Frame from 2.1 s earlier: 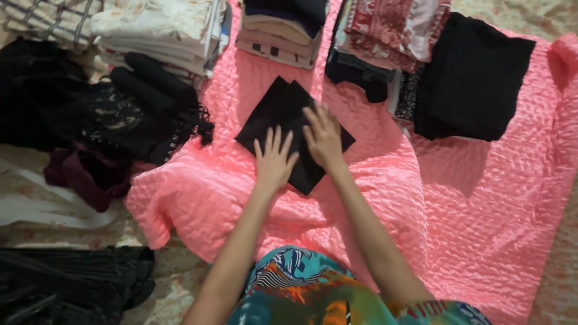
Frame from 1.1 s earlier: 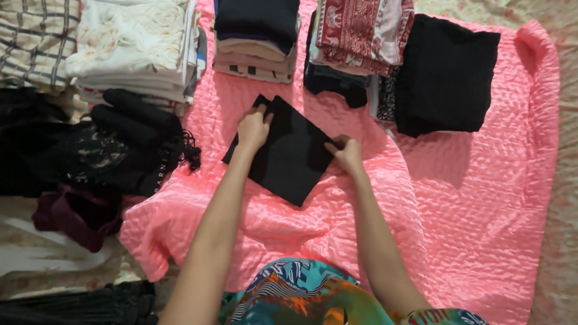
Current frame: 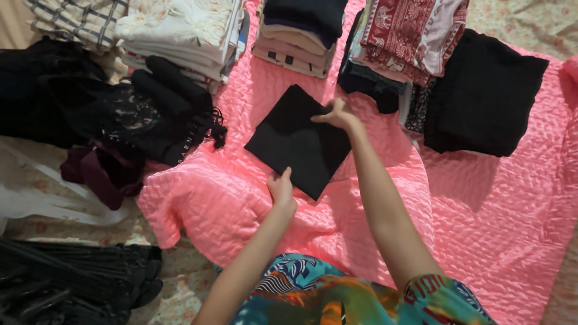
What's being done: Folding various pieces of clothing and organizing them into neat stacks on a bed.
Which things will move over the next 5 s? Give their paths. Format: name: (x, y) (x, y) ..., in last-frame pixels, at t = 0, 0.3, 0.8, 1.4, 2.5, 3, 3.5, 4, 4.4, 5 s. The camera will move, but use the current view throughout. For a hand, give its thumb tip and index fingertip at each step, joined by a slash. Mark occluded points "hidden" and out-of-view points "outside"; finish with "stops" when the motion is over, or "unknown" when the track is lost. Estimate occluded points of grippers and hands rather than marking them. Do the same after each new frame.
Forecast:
smooth black cloth: (299, 142) (305, 137) (334, 127) (336, 145) outside outside outside outside outside (327, 10)
left hand: (288, 166)/(284, 165) (294, 159)/(294, 159) (293, 143)/(291, 129) (296, 165)/(274, 135) outside outside (315, 9)/(323, 4) outside (364, 18)/outside (341, 167)/(340, 143)
right hand: (314, 118)/(327, 109) (323, 123)/(326, 116) (369, 118)/(375, 88) (374, 128)/(374, 107) (341, 157)/(338, 153) (342, 159)/(339, 155) (344, 160)/(341, 157) (344, 159)/(341, 155) (347, 162)/(343, 159) (391, 164)/(392, 162)

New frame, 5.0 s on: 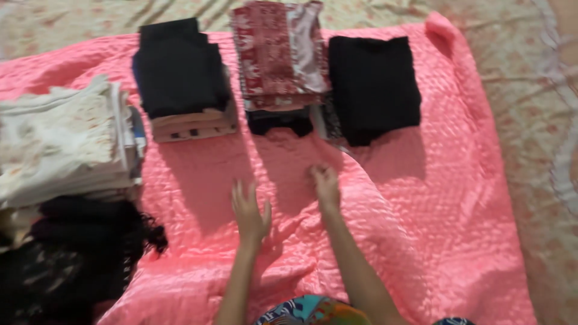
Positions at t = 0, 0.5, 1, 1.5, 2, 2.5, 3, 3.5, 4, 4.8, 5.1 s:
black shorts: (375, 86) (375, 86) (383, 88) (384, 89) (396, 81) (317, 219) (251, 245) (315, 243) (329, 247) (336, 251) (346, 266)
left hand: (267, 200)/(253, 181) (286, 231)/(281, 214) (288, 231)/(282, 213) (287, 231)/(282, 214) (288, 231)/(282, 213) (253, 198)/(286, 182) (234, 224)/(261, 207) (221, 229)/(230, 206) (268, 223)/(256, 212) (260, 220)/(266, 220) (245, 263)/(253, 256)
right hand: (314, 168)/(316, 165) (385, 117)/(379, 121) (383, 115)/(378, 119) (379, 105)/(375, 116) (401, 88)/(393, 82) (337, 238)/(332, 213) (273, 284)/(269, 225) (417, 241)/(426, 209) (399, 224)/(408, 208) (391, 209)/(389, 207) (443, 257)/(438, 253)

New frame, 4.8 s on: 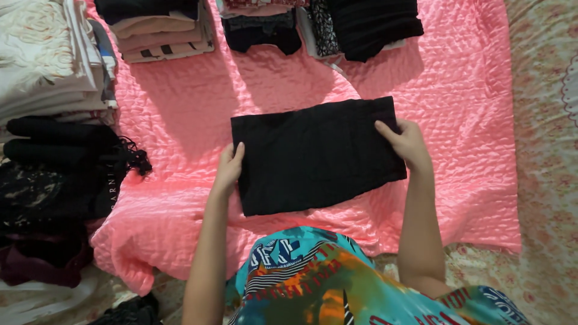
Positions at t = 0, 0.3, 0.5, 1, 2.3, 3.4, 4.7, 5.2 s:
black shorts: (316, 157) (326, 166) (326, 188) (326, 190) (222, 104) (216, 105) (211, 118) (214, 117)
left hand: (243, 143)/(250, 144) (226, 179)/(235, 174) (236, 233)/(246, 227) (247, 220)/(243, 223) (132, 132)/(126, 113) (161, 151)/(151, 148) (152, 167)/(134, 165) (232, 149)/(217, 125)
right hand: (378, 124)/(376, 123) (426, 166)/(422, 165) (425, 219)/(418, 210) (414, 231)/(408, 232) (311, 107)/(314, 90) (289, 121)/(288, 121) (288, 140)/(289, 128) (248, 162)/(241, 138)

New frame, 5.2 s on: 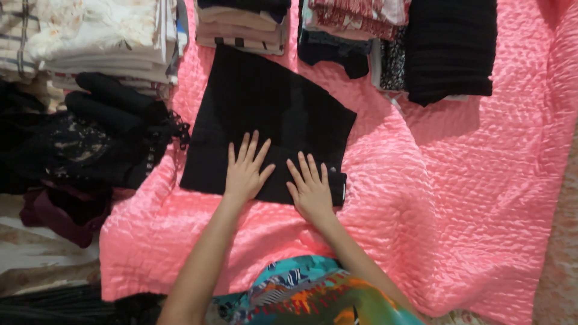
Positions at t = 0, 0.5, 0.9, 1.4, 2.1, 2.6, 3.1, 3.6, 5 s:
black shorts: (269, 131) (270, 136) (265, 139) (260, 153) (267, 157) (265, 154) (264, 158) (285, 137) (265, 142)
left hand: (274, 166)/(268, 139) (221, 70)/(209, 56) (206, 75)/(207, 64) (184, 129)/(193, 120) (263, 144)/(259, 123) (256, 146)/(241, 122) (274, 155)/(258, 131) (300, 141)/(283, 118) (208, 158)/(198, 141)
right hand: (287, 184)/(288, 160) (341, 121)/(357, 107) (345, 130)/(354, 126) (347, 174)/(340, 159) (299, 158)/(302, 138) (289, 159)/(294, 135) (318, 158)/(323, 148) (326, 110)/(331, 96) (232, 198)/(233, 147)

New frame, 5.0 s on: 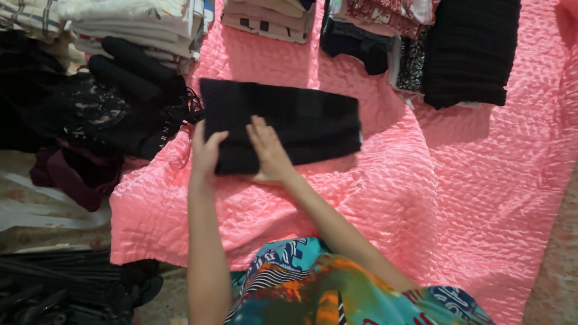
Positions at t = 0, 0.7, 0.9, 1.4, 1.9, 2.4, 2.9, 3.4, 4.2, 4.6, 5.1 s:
black shorts: (282, 125) (296, 116) (302, 123) (325, 133) (321, 133) (321, 136) (320, 140) (315, 139) (313, 141) (312, 139) (312, 135)
left hand: (223, 132)/(216, 115) (333, 133)/(335, 118) (270, 110)/(251, 80) (283, 137)/(283, 131) (287, 137)/(287, 127) (292, 131)/(281, 116) (328, 140)/(332, 109) (327, 132)/(323, 113) (328, 118)/(322, 102) (320, 111)/(304, 92) (281, 78)/(272, 81)
right hand: (242, 174)/(250, 123) (287, 162)/(290, 146) (299, 151)/(285, 146) (335, 152)/(334, 146) (331, 152)/(331, 148) (342, 149)/(342, 135) (343, 153)/(337, 140) (335, 146)/(325, 143) (353, 146)/(336, 141) (307, 131)/(325, 109) (308, 127)/(331, 106)

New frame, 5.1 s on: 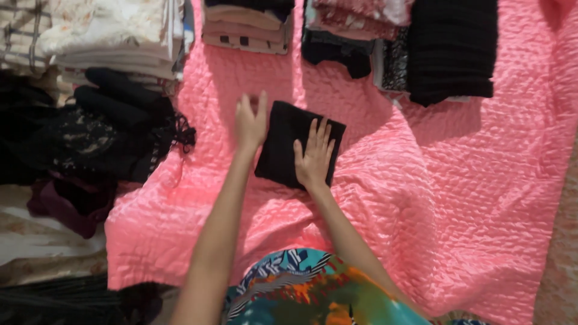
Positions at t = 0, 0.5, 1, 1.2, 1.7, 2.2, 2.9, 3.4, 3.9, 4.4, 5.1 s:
black shorts: (300, 146) (299, 146) (298, 149) (297, 146) (310, 154) outside outside outside outside stops
black ribbed garment: (452, 49) (452, 49) (452, 49) (452, 49) (452, 49) (452, 49) (452, 49) (452, 49) (452, 49) (452, 49) (524, 58)
left hand: (264, 95)/(256, 97) (267, 131)/(261, 136) (302, 143)/(299, 121) (300, 142)/(296, 116) (284, 147)/(277, 125) (260, 129)/(254, 118) (269, 133)/(263, 114) (269, 132)/(259, 114) (272, 127)/(262, 108) (270, 128)/(261, 109) (286, 138)/(276, 124)
right hand: (295, 139)/(316, 116) (291, 140)/(311, 117) (298, 139)/(311, 117) (303, 123)/(319, 101) (319, 133)/(325, 120) outside outside outside outside (442, 3)/outside (542, 107)/(556, 99)

